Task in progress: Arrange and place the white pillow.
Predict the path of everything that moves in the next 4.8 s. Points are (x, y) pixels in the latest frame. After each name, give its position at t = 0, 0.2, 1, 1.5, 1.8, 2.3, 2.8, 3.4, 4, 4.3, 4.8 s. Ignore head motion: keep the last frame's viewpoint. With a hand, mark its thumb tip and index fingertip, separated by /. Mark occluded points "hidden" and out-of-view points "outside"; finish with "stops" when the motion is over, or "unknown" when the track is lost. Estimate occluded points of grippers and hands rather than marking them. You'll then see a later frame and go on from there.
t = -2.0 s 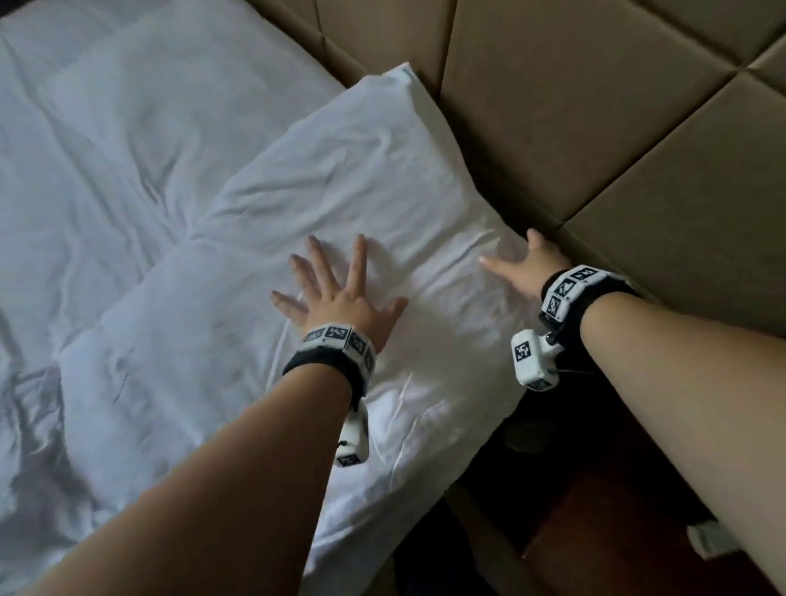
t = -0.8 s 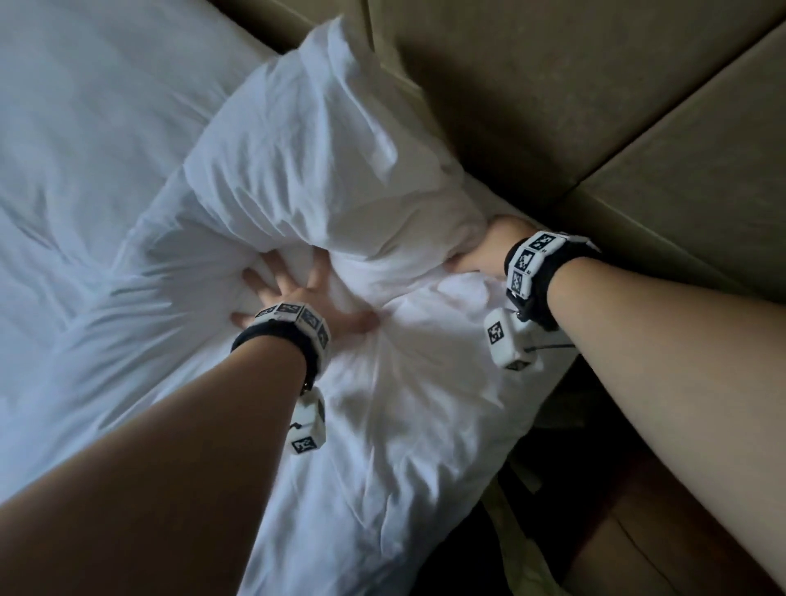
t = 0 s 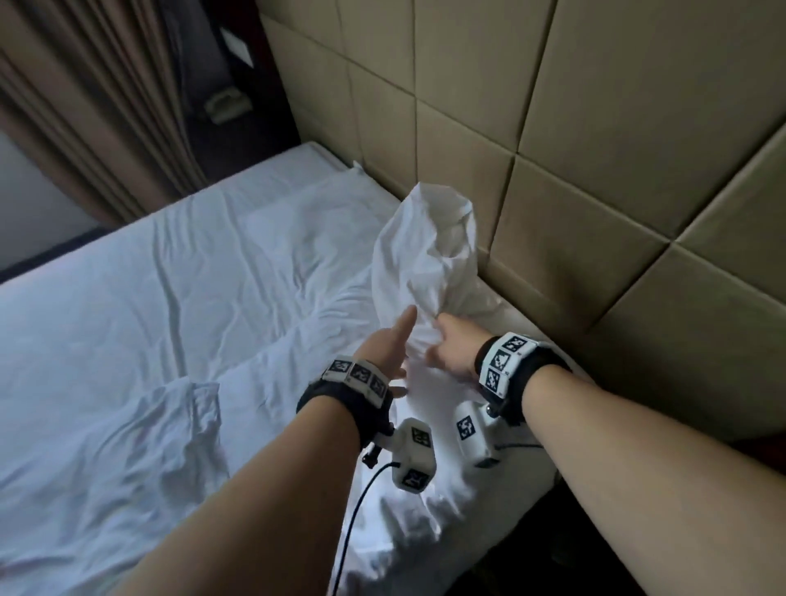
white pillow: (418, 369) (338, 414) outside outside outside outside outside outside outside outside outside
left hand: (422, 302)/(416, 340) (315, 382)/(320, 394) outside outside outside outside outside outside outside outside outside
right hand: (423, 355)/(430, 326) (308, 440)/(312, 388) outside outside outside outside outside outside outside outside outside

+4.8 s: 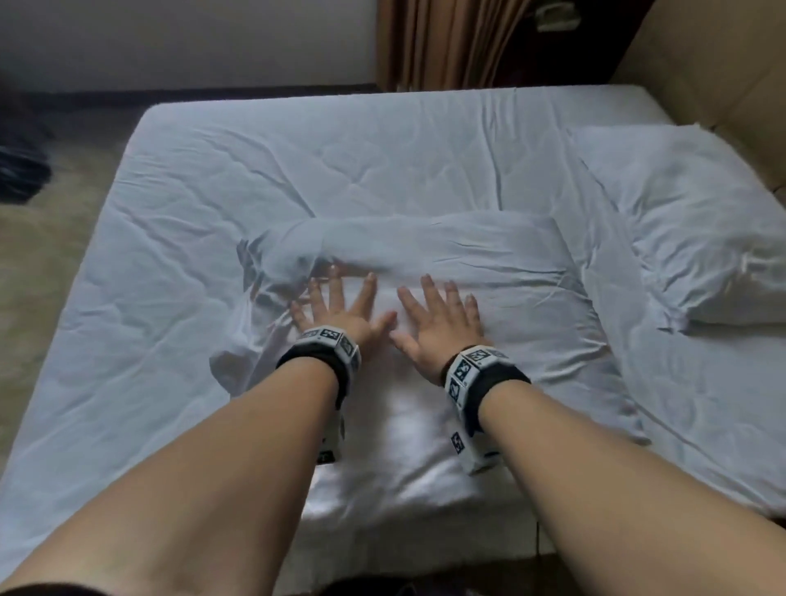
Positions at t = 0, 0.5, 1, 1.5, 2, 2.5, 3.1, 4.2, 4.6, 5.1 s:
white pillow: (424, 350) (408, 345) (408, 348) (404, 347) (417, 348) (419, 353) (421, 361) (424, 349) stops
left hand: (396, 312)/(374, 274) (375, 291)/(333, 259) (383, 314)/(344, 286) (383, 316)/(344, 287) (382, 259)/(367, 232) (378, 262)/(350, 251) (377, 266)/(353, 249) (308, 420)/(241, 439) (262, 430)/(235, 459) (360, 454)/(341, 415)
right hand: (393, 333)/(403, 287) (460, 296)/(489, 272) (445, 323)/(472, 299) (442, 325)/(467, 300) (403, 283)/(415, 245) (469, 252)/(488, 243) (473, 256)/(485, 248) (545, 382)/(572, 366) (577, 426)/(618, 435) (446, 431)/(452, 389)

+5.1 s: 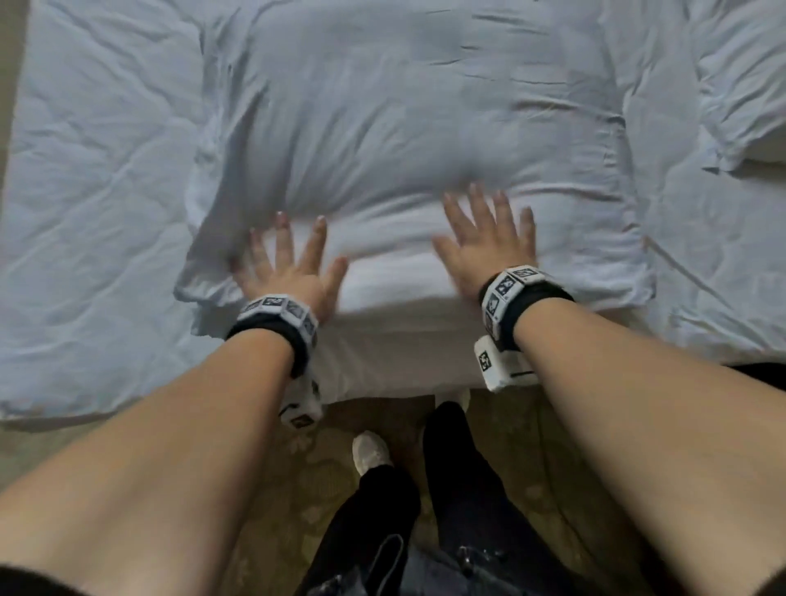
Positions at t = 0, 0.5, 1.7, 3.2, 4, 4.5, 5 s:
white pillow: (418, 160) (446, 144) (446, 144) (446, 144) (408, 166) (418, 166) (553, 139)
left hand: (342, 258)/(321, 220) (292, 1)/(292, 29) outside (290, 14)/(275, 92) (273, 136)/(196, 156) (277, 123)/(220, 166) outside/(369, 18)
right hand: (441, 239)/(451, 195) (655, 111)/(713, 53) unknown

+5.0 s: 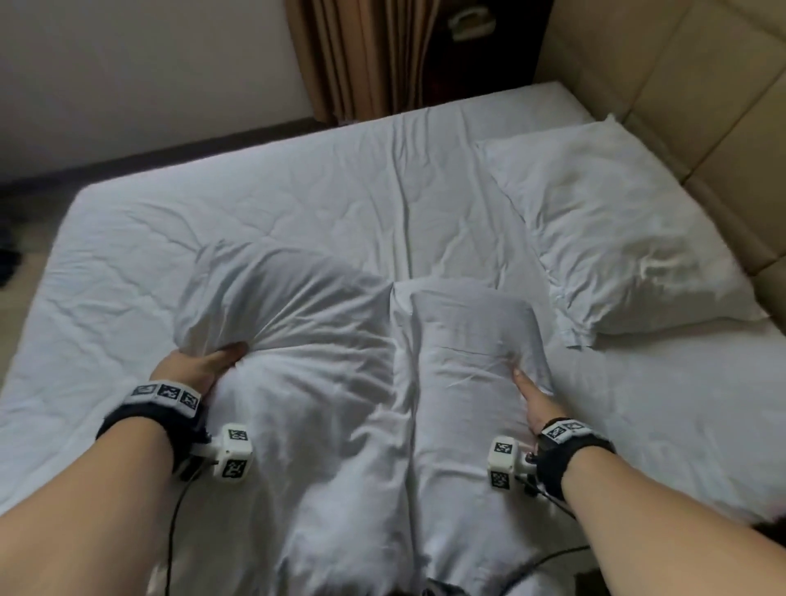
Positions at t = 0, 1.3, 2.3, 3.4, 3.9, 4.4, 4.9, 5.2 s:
white pillow: (368, 418) (473, 257) (485, 249) (364, 226) stops
white pillow: (620, 227) (620, 227) (635, 215) outside outside (480, 240) (471, 249) (473, 246)
left hand: (246, 343)/(217, 358) (516, 175)/(516, 148) (616, 290)/(599, 249) (642, 69)/(687, 108) outside (441, 230)/(427, 258) (454, 274)/(425, 296) (427, 214)/(395, 195)
right hand: (508, 367)/(515, 396) (556, 310)/(552, 331) (670, 289)/(653, 312) outside outside (506, 312)/(501, 324) (521, 317)/(535, 329) (566, 299)/(619, 304)

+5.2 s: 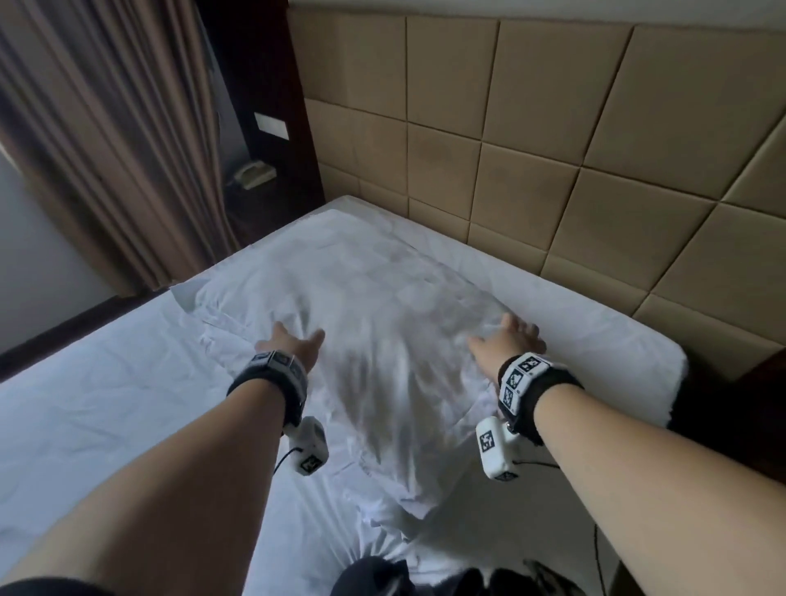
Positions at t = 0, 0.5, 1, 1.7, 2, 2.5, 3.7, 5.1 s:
white pillow: (313, 504) (313, 504) (313, 504) (466, 308) (466, 300) (482, 312) (474, 310) hidden
white pillow: (375, 338) (350, 319) (366, 335) (378, 345) (382, 341) (383, 343) (380, 342) (504, 216)
left hand: (322, 330)/(278, 328) (380, 337)/(359, 308) (324, 225)/(296, 213) unknown
right hand: (474, 340)/(507, 324) (383, 359)/(420, 334) (447, 319)/(508, 324) (442, 328)/(501, 339) (457, 331)/(507, 342) (472, 346)/(524, 380) (473, 356)/(526, 389) (592, 212)/(631, 258)

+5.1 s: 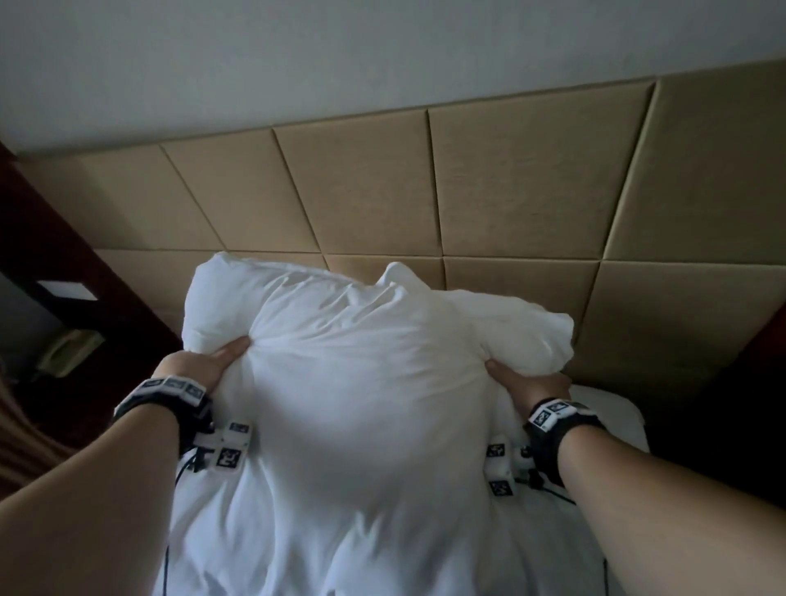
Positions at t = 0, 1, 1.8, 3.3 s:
white pillow: hidden (470, 509) (343, 553) (512, 508)
white pillow: (368, 418) (347, 401) (344, 398) (360, 405)
left hand: (248, 332)/(210, 360) (267, 333)/(230, 318) (233, 415)/(211, 460) (368, 491)/(373, 511)
right hand: (481, 360)/(549, 372) (421, 352)/(490, 349) (438, 352)/(503, 370) (522, 404)/(532, 412)

